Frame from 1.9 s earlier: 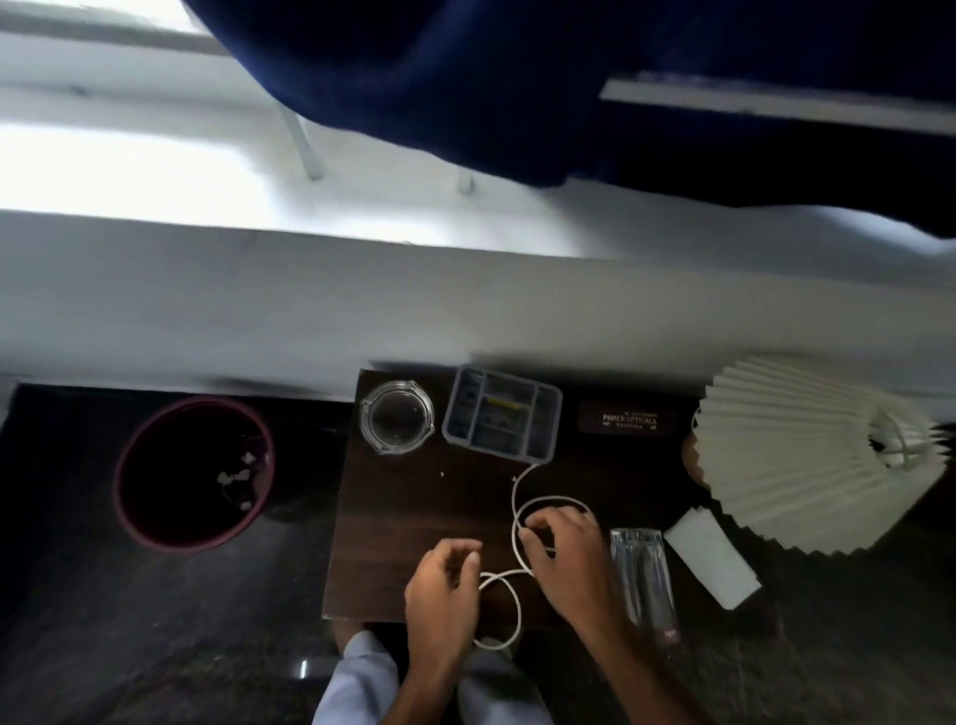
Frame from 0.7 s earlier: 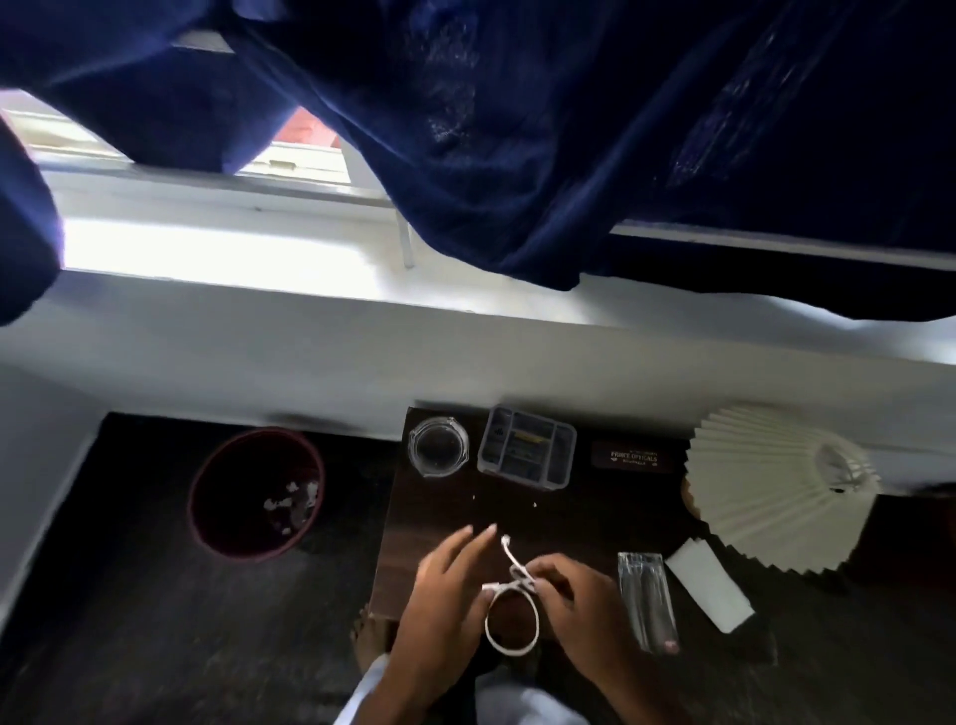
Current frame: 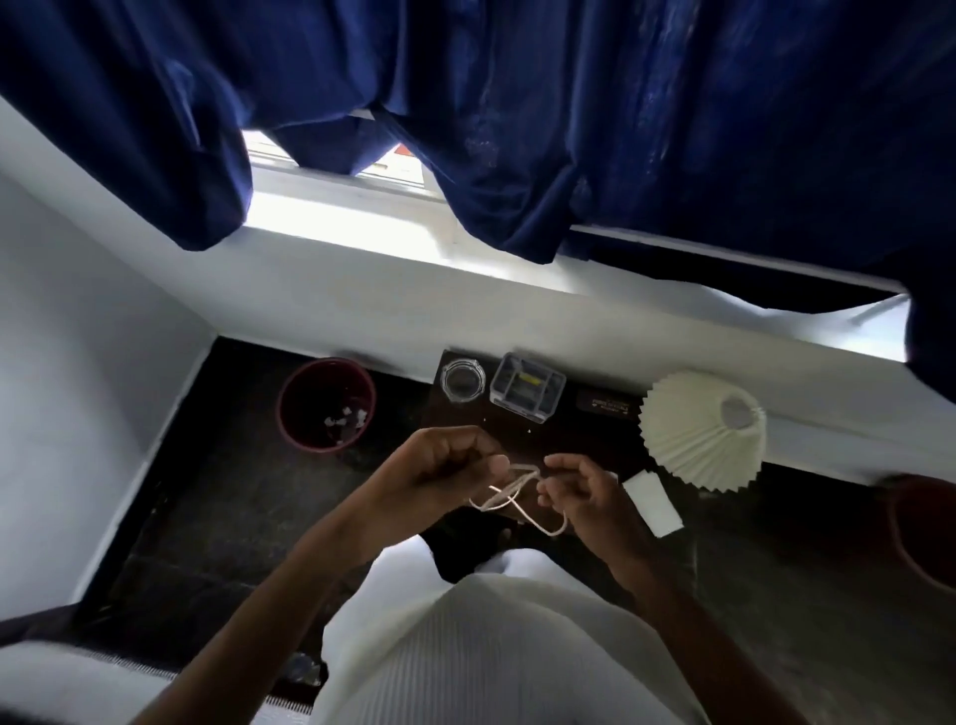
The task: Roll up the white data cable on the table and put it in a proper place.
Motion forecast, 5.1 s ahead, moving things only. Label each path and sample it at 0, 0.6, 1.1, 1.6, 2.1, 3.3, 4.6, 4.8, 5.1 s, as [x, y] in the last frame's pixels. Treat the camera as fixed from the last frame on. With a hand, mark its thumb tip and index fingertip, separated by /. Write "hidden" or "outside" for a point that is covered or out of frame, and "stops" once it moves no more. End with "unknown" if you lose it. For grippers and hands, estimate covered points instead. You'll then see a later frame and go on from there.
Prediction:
white data cable: [520, 498] [470, 499] [405, 424] [442, 464] [546, 514] [568, 522] [504, 407] [502, 423] [544, 511]
left hand: [504, 465]/[504, 485] [441, 435]/[416, 490] [381, 354]/[433, 367] [426, 403]/[430, 394] [517, 484]/[483, 500] [554, 498]/[520, 547] [520, 386]/[554, 413] [525, 447]/[507, 465] [527, 470]/[565, 559]
right hand: [550, 482]/[545, 465] [495, 466]/[484, 461] [396, 449]/[378, 452] [406, 513]/[463, 454] [656, 491]/[635, 465] [610, 515]/[610, 504] [445, 526]/[455, 539] [512, 509]/[517, 508] [580, 441]/[587, 452]

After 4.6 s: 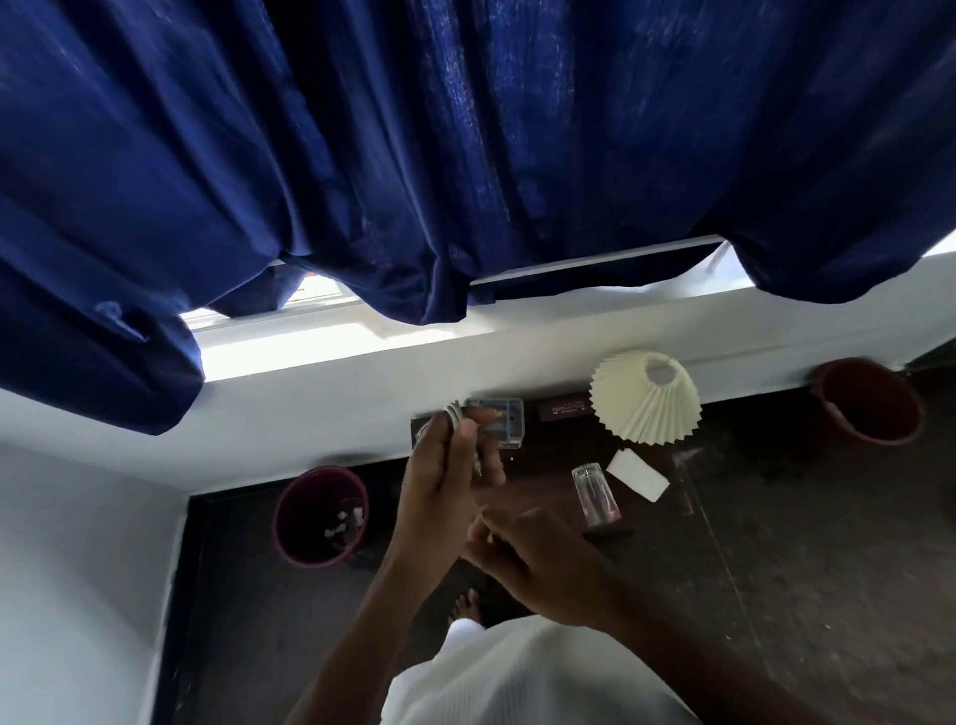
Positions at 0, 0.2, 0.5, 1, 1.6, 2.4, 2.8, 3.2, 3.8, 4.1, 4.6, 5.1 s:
white data cable: [466, 437] [470, 449] [522, 497] [489, 469] [472, 462] [505, 455] [508, 463] [526, 477] [492, 506] [471, 498] [426, 477] [416, 472]
left hand: [468, 416]/[500, 425] [493, 460]/[487, 480] [497, 471]/[545, 520] [466, 442]/[503, 466] [445, 430]/[457, 472] [490, 436]/[519, 455] [510, 454]/[521, 464] [504, 454]/[525, 464] [473, 478]/[492, 479] [452, 471]/[483, 462] [414, 459]/[435, 434] [407, 468]/[424, 438]
right hand: [458, 543]/[471, 552] [498, 504]/[503, 504] [526, 437]/[534, 443] [494, 538]/[494, 546] [485, 541]/[477, 510] [513, 491]/[507, 482] [512, 490]/[522, 491] [510, 499]/[546, 458] [517, 497]/[510, 481] [506, 491]/[504, 463] [456, 476]/[462, 453] [450, 459]/[455, 431]

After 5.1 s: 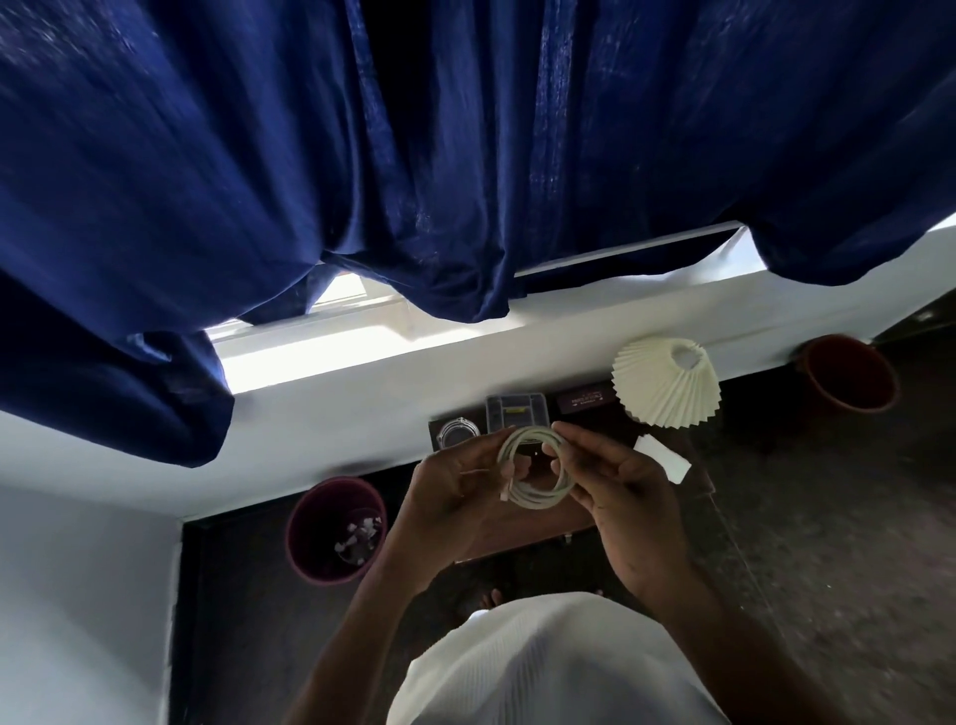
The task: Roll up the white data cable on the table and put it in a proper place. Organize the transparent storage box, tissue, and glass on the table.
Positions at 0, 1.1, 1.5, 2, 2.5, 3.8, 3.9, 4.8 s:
white data cable: [535, 468] [620, 451] [646, 415] [612, 425] [597, 427] [603, 415] stops
left hand: [513, 466]/[524, 434] [600, 443]/[592, 444] [613, 410]/[618, 413] [586, 429]/[587, 433] [577, 425]/[575, 433] [546, 464]/[552, 459] [519, 450]/[523, 444] [504, 434]/[497, 416]
right hand: [565, 452]/[556, 424] [637, 438]/[623, 414] [655, 411]/[643, 397] [621, 427]/[618, 422] [607, 426]/[604, 422] [621, 436]/[619, 428] [606, 436]/[605, 427] [560, 429]/[549, 408]

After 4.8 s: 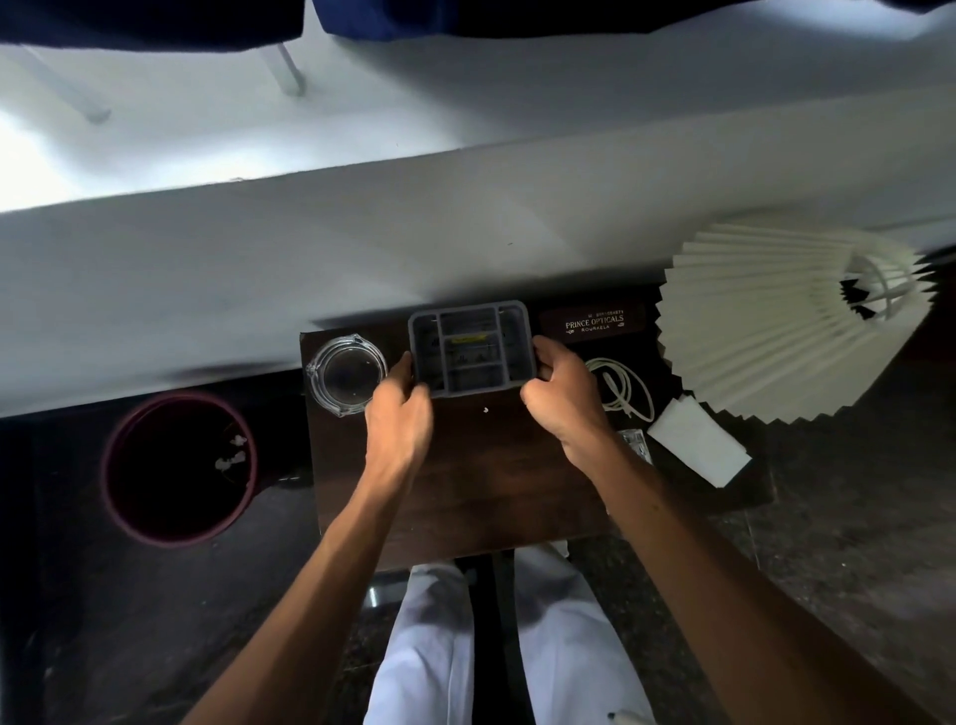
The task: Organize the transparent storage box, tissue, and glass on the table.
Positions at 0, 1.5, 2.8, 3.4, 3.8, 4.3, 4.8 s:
white folded tissue: [699, 441] [683, 453] [558, 413] [524, 342] [516, 335] [523, 349] [523, 349]
clear drinking glass: [635, 450] [635, 450] [635, 450] [635, 450] [635, 450] [635, 450] [629, 482]
left hand: [419, 389]/[416, 346] [652, 452]/[657, 441] [535, 408]/[532, 402] [527, 365]/[513, 349] [516, 370]/[520, 358] [521, 409]/[515, 385] [591, 456]/[599, 449]
right hand: [533, 389]/[519, 340] [683, 457]/[711, 434] [571, 404]/[582, 375] [528, 339]/[528, 316] [509, 335]/[512, 299] [588, 391]/[596, 358] [640, 478]/[640, 446]

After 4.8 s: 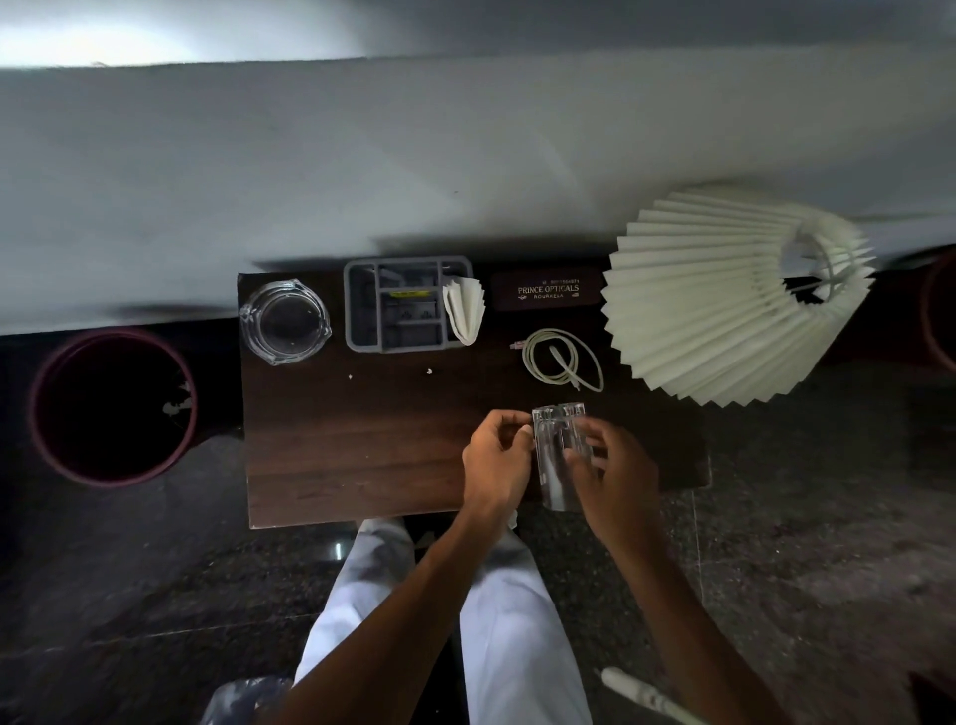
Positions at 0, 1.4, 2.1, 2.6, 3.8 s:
clear drinking glass: [562, 454] [462, 447] [335, 383] [291, 308] [299, 311]
left hand: [526, 425]/[534, 419] [437, 494]/[431, 403] [284, 439]/[284, 368] [244, 361]/[223, 311] [256, 349]/[228, 299]
right hand: [572, 450]/[577, 419] [445, 401]/[438, 396] [296, 455]/[285, 343] [241, 369]/[256, 285] [250, 356]/[279, 272]

